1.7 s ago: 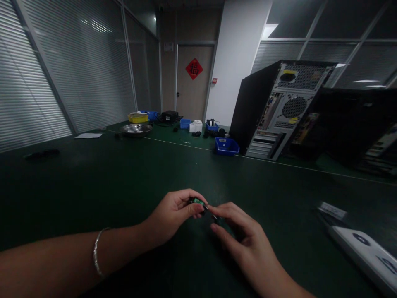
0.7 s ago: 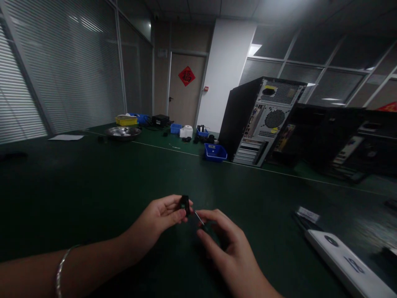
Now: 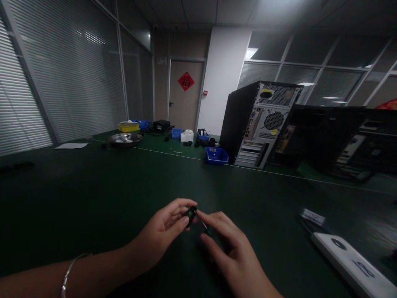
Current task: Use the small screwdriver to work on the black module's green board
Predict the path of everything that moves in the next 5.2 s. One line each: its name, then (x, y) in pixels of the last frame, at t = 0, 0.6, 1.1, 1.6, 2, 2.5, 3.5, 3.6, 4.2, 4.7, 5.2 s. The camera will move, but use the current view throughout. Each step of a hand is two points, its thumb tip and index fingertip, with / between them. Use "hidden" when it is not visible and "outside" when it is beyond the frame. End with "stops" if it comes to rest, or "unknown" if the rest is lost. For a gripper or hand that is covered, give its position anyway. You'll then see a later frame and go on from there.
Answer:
small green-and-black screwdriver: (208, 230) (205, 234) (208, 240) (209, 240) (208, 242) (208, 240) (208, 261) outside (212, 265) (216, 239) (213, 239)
black module housing: (191, 214) (186, 214) (185, 218) (185, 217) (184, 219) (184, 222) (180, 220) (180, 223) (181, 226) (189, 223) (196, 237)
small green circuit board: (191, 214) (184, 214) (185, 219) (186, 217) (186, 219) (186, 221) outside outside hidden hidden (201, 243)
left hand: (193, 219)/(198, 208) (189, 219)/(199, 209) (190, 223)/(197, 216) (190, 223)/(197, 216) (193, 227)/(198, 219) (191, 230)/(198, 222) (188, 231)/(194, 220) (189, 232)/(194, 222) (192, 237)/(191, 223) (197, 238)/(201, 224) (201, 244)/(212, 233)
right hand: (204, 236)/(194, 215) (202, 240)/(191, 220) (201, 243)/(190, 222) (201, 243)/(190, 222) (200, 245)/(189, 224) (202, 249)/(193, 227) (197, 274)/(192, 276) outside outside (203, 253)/(204, 237) (200, 256)/(200, 237)

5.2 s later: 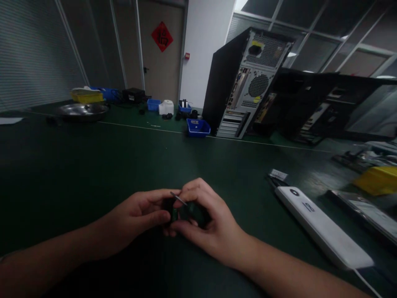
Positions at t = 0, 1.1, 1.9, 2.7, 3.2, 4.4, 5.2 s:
small green-and-black screwdriver: (189, 208) (185, 210) (181, 203) (182, 204) stops
black module housing: (171, 209) (166, 207) (159, 197) (162, 193) (162, 195) (161, 192) (160, 188)
small green circuit board: (175, 214) hidden (157, 197) (162, 193) (162, 193) (161, 191) (159, 189)
left hand: (176, 214)/(188, 202) (172, 208)/(183, 206) (165, 199)/(177, 191) (166, 198)/(175, 190) (168, 197)/(177, 191) (169, 197)/(176, 189) (167, 193)/(165, 184)
right hand: (174, 226)/(175, 208) (176, 218)/(166, 206) (181, 208)/(167, 197) (179, 208)/(165, 201) (180, 207)/(166, 199) (181, 206)/(168, 199) (180, 211)/(166, 203)

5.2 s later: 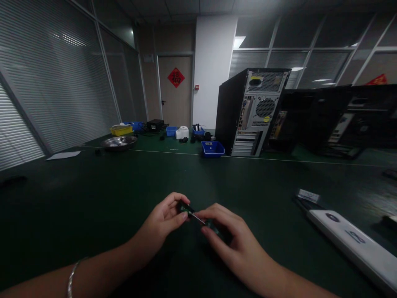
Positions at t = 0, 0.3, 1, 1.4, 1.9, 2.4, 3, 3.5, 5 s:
black module housing: (185, 209) (188, 209) (185, 209) (190, 206) (191, 220) (180, 212) (185, 214) (187, 216) (189, 214)
small green circuit board: (185, 209) (186, 209) (190, 208) (192, 208) (192, 219) (180, 212) (185, 213) (185, 214) hidden
left hand: (192, 213)/(189, 205) (193, 215)/(191, 206) (193, 216)/(190, 205) (193, 213)/(195, 201) (200, 240)/(199, 212) (196, 221)/(188, 212) (195, 219)/(197, 212) (197, 219)/(198, 212) (196, 220)/(189, 200)
right hand: (204, 231)/(192, 222) (204, 231)/(192, 220) (204, 230)/(192, 217) (206, 221)/(195, 208) (206, 232)/(195, 220) (204, 228)/(190, 219) (204, 227)/(191, 222) (204, 227)/(191, 224) (204, 227)/(192, 216)

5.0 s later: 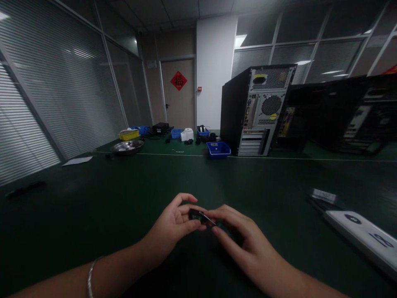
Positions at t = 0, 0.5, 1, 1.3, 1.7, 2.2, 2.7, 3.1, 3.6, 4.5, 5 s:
small green-and-black screwdriver: (216, 224) (215, 229) (217, 224) (217, 225) (216, 227) (216, 228) (223, 217) (221, 220) (226, 233) (224, 249) (227, 259)
black module housing: (197, 216) (198, 212) (195, 211) (194, 215) (195, 217) (195, 217) (195, 218) (195, 219) (196, 220) (195, 213) (206, 245)
small green circuit board: hidden (197, 216) (195, 211) (196, 215) (195, 216) (194, 215) (206, 241) (219, 268) (219, 268) (219, 268) (210, 250)
left hand: (205, 222)/(197, 202) (204, 219)/(208, 202) (200, 218)/(205, 205) (201, 221)/(206, 210) (203, 221)/(206, 213) (203, 222)/(206, 214) (216, 270)/(223, 269) (224, 293)/(219, 247) (204, 234)/(202, 214) (205, 230)/(198, 208) (219, 280)/(215, 242)
right hand: (214, 228)/(201, 217) (212, 232)/(199, 224) (214, 227)/(202, 217) (213, 228)/(201, 220) (213, 230)/(201, 224) (212, 230)/(200, 224) (220, 218)/(210, 209) (217, 221)/(208, 215) (225, 248)/(219, 246) (227, 265)/(207, 244) (223, 264)/(208, 229)

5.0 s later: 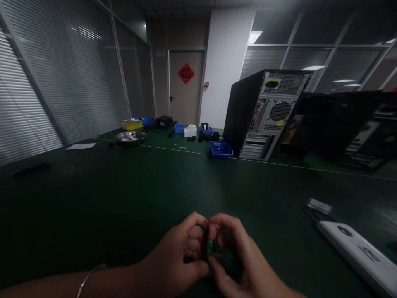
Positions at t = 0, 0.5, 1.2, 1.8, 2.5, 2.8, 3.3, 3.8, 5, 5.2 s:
small green-and-black screwdriver: (226, 257) (226, 268) (220, 265) (216, 224) (218, 220) (216, 215) (220, 214) (226, 214) (214, 234) (214, 232)
black module housing: (206, 242) (206, 242) (207, 225) (198, 215) (198, 212) (198, 212) (201, 216) (192, 215) (197, 223) (198, 221)
small green circuit board: (210, 247) (210, 245) hidden hidden hidden hidden hidden (191, 214) (196, 221) (197, 220)
left hand: (216, 274)/(215, 240) (218, 270)/(211, 240) (214, 233)/(212, 220) (204, 218)/(209, 213) (199, 209)/(210, 207) (199, 215)/(210, 204) (202, 218)/(206, 209) (201, 229)/(206, 212) (205, 233)/(210, 223) (205, 231)/(210, 220)
right hand: (220, 261)/(210, 228) (225, 267)/(211, 233) (220, 258)/(203, 221) (214, 230)/(209, 216) (214, 223)/(211, 213) (213, 221)/(212, 212) (214, 218)/(216, 212) (221, 222)/(220, 208) (217, 242)/(202, 229) (216, 239)/(202, 226)

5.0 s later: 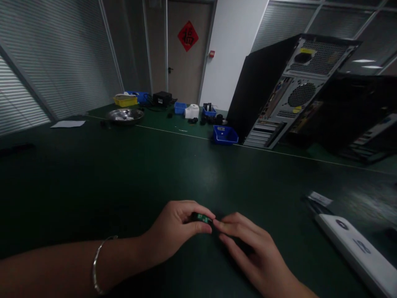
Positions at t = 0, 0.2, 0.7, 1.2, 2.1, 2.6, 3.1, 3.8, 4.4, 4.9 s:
small green-and-black screwdriver: (222, 233) (222, 231) (220, 236) (225, 233) (226, 228) (228, 230) (225, 233) (231, 225) (236, 218) (231, 218)
black module housing: (203, 219) (204, 218) (203, 220) (200, 211) (202, 208) (202, 213) (200, 217) (204, 234) (205, 249) (205, 249)
small green circuit board: (203, 218) (203, 217) (205, 220) (201, 210) (200, 208) (202, 213) (203, 217) (207, 229) (220, 241) (220, 241)
left hand: (212, 231)/(217, 220) (213, 229)/(218, 218) (213, 232)/(217, 221) (210, 221)/(213, 212) (208, 221)/(219, 198) (206, 219)/(217, 213) (209, 225)/(219, 219) (214, 240)/(215, 233) (204, 250)/(217, 251) unknown
right hand: (225, 240)/(211, 228) (224, 237)/(210, 226) (224, 241)/(208, 231) (226, 239)/(212, 224) (225, 237)/(212, 214) (227, 239)/(215, 221) (227, 240)/(211, 228) (229, 230)/(218, 220) (233, 223)/(225, 209) (228, 224)/(223, 216)

